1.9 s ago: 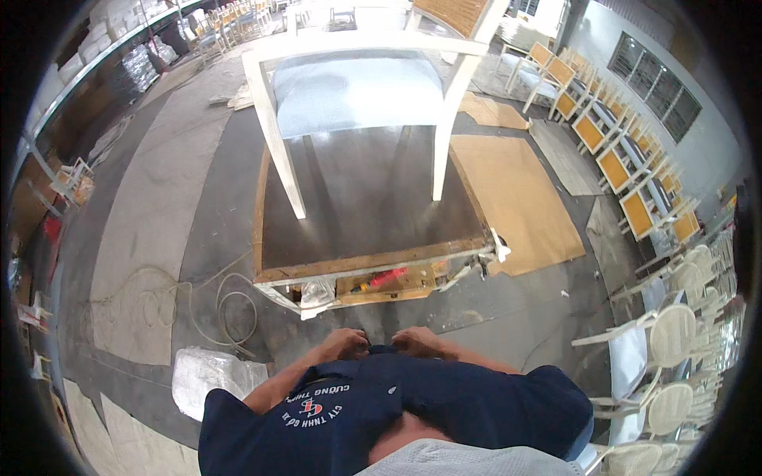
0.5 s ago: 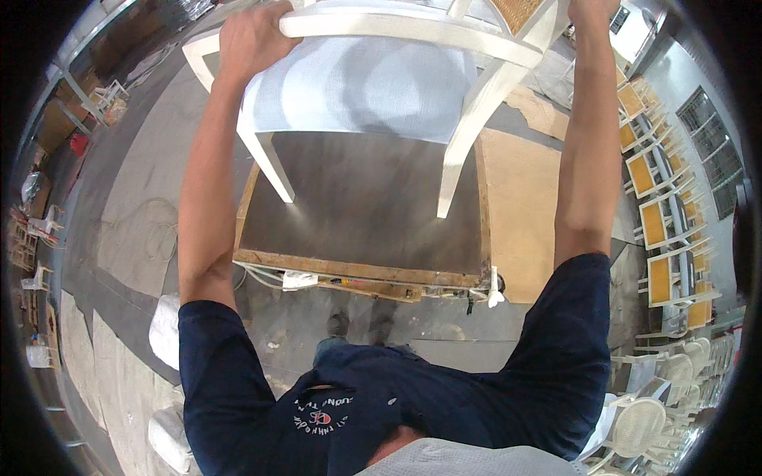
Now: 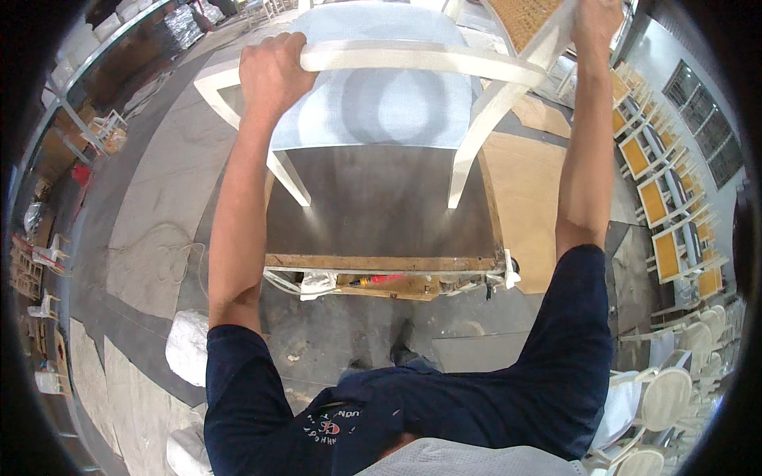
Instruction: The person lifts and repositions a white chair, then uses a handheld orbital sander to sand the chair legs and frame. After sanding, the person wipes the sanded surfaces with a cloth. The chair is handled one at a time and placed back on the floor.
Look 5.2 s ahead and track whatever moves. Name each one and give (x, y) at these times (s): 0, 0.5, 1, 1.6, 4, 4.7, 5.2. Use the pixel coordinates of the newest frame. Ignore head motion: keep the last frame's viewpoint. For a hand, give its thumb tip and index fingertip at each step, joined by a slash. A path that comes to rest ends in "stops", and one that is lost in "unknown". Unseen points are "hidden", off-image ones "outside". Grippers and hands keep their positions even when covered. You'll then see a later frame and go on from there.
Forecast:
white armchair with cane back and pale blue seat: (375, 89) (382, 122) (407, 226) (374, 303) outside outside outside
left hand: (310, 60)/(302, 47) (299, 246)/(294, 237) (260, 440)/(253, 419) (566, 227)/(508, 160) unknown
right hand: outside (501, 295)/(467, 269) (450, 377)/(442, 374) (429, 385)/(419, 383) outside outside (133, 459)/(134, 452)

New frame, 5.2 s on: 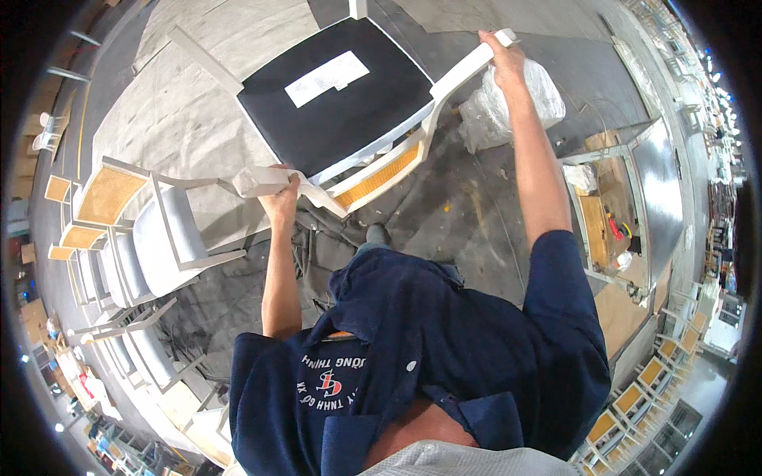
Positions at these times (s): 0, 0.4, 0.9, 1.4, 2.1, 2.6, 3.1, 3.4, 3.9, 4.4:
left hand: (292, 177)/(284, 168) (243, 154)/(233, 146) (249, 167)/(241, 162) (380, 261)/(376, 258) (556, 264)/(552, 260) (601, 307)/(597, 306) (634, 322)/(631, 321) (632, 318)/(629, 316) (651, 311)/(649, 311) (659, 306)/(657, 305)
right hand: (482, 33)/(486, 36) (466, 82)/(474, 85) (454, 100)/(465, 97) (494, 320)/(492, 322) (522, 346)/(519, 345) (569, 361)/(566, 359) (590, 370)/(588, 369) (627, 364)/(624, 365) (619, 365)/(618, 364) (658, 339)/(657, 338)

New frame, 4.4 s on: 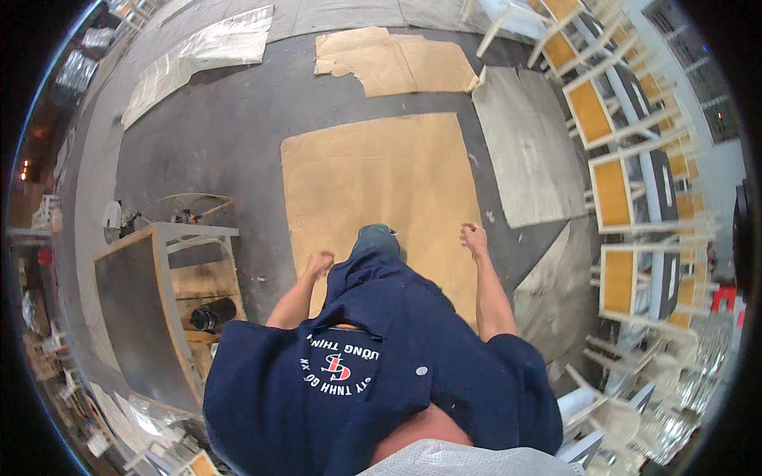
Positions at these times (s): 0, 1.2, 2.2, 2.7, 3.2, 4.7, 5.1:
left hand: (333, 258)/(333, 258) (385, 76)/(386, 83) outside outside (500, 7)/(498, 4) outside outside
right hand: (464, 228)/(462, 226) (484, 52)/(483, 56) (503, 22)/(502, 24) (509, 15)/(510, 22) (532, 26)/(536, 34) stops

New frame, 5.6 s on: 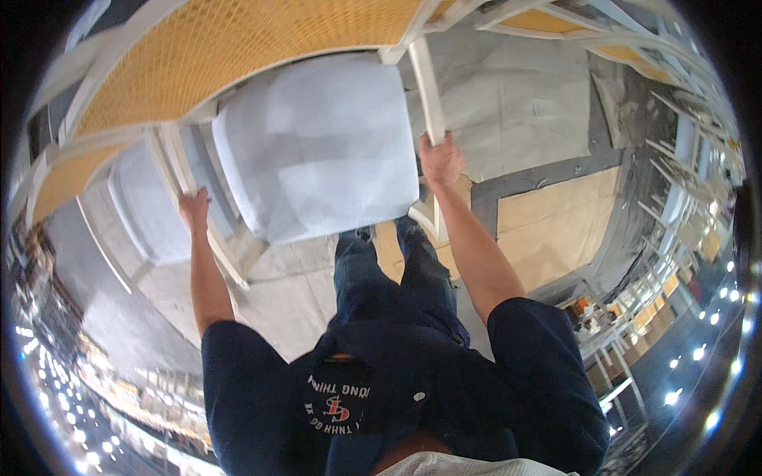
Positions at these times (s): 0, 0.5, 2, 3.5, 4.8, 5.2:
white armchair with cane back and pale blue seat: (316, 133) (345, 151) (646, 309) (663, 301) (626, 367) (621, 374)
left hand: (204, 189)/(202, 197) (215, 194)/(214, 196) (669, 287)/(667, 289) (678, 276)/(677, 275) (629, 365)/(630, 364) (616, 384)/(615, 384)
right hand: (427, 136)/(442, 138) (467, 167)/(468, 180) (625, 365)/(625, 363) (655, 332)/(655, 332) (639, 359)/(639, 359) (636, 368)/(635, 368)

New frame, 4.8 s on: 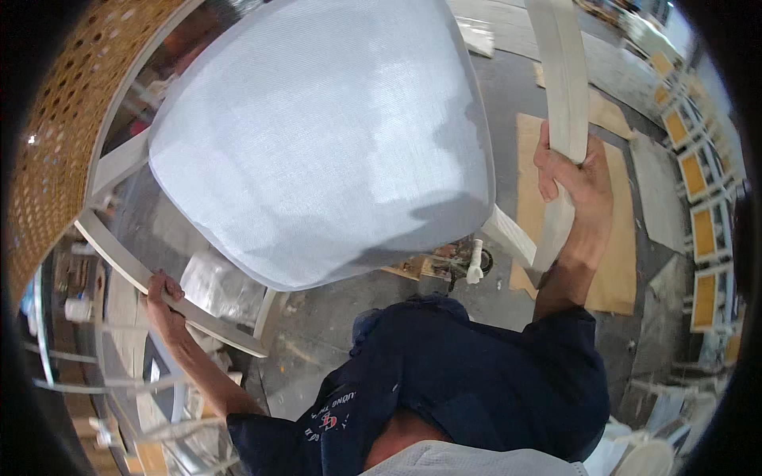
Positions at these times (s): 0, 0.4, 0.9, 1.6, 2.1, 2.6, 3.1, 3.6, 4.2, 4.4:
white armchair with cane back and pale blue seat: (316, 137) (242, 101) (218, 66) (277, 39) (281, 37) (293, 53) (288, 77) (289, 75) (296, 65) (298, 64)
left hand: (158, 273)/(160, 280) (143, 134)/(146, 138) (146, 118)/(161, 103) (191, 45)/(201, 35) (191, 43)/(203, 36) (208, 51)/(210, 53) (212, 54)/(213, 55) stops
right hand: (542, 157)/(543, 145) (443, 69)/(464, 69) outside outside outside (407, 1)/(417, 3) outside outside/(423, 2) (443, 2)/(446, 6) (451, 3)/(452, 6)

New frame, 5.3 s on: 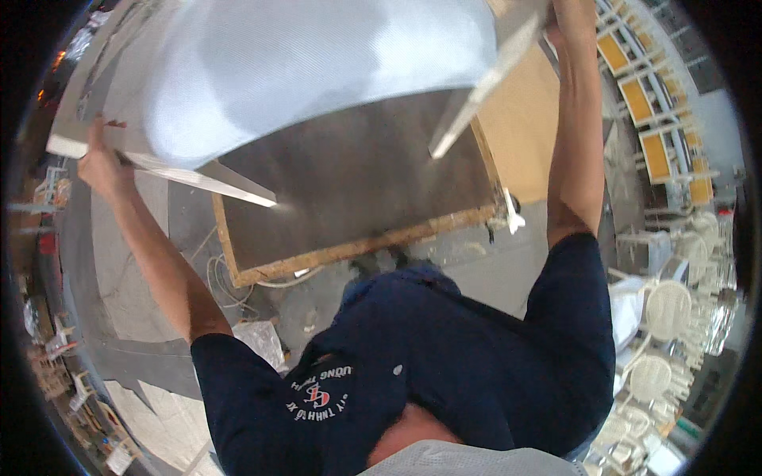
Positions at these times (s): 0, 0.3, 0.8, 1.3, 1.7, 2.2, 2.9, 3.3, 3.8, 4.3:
white armchair with cane back and pale blue seat: (304, 57) (308, 68) (243, 68) (193, 84) (203, 98) (217, 61) (215, 65) (217, 62) (218, 61) (226, 55)
left hand: (103, 118)/(110, 119) (146, 165)/(148, 154) (198, 179)/(197, 172) (199, 168)/(199, 162) (202, 167)/(197, 162) (237, 136)/(229, 138) (260, 130)/(247, 140) (267, 123)/(250, 134) (273, 119)/(243, 143) (281, 113)/(245, 138)
right hand: outside outside (464, 259)/(467, 257) (466, 268)/(464, 269) (431, 133)/(446, 132) (417, 78)/(425, 73) (414, 67)/(419, 61) (414, 63)/(418, 57) (413, 59)/(417, 54) (413, 57)/(417, 50)

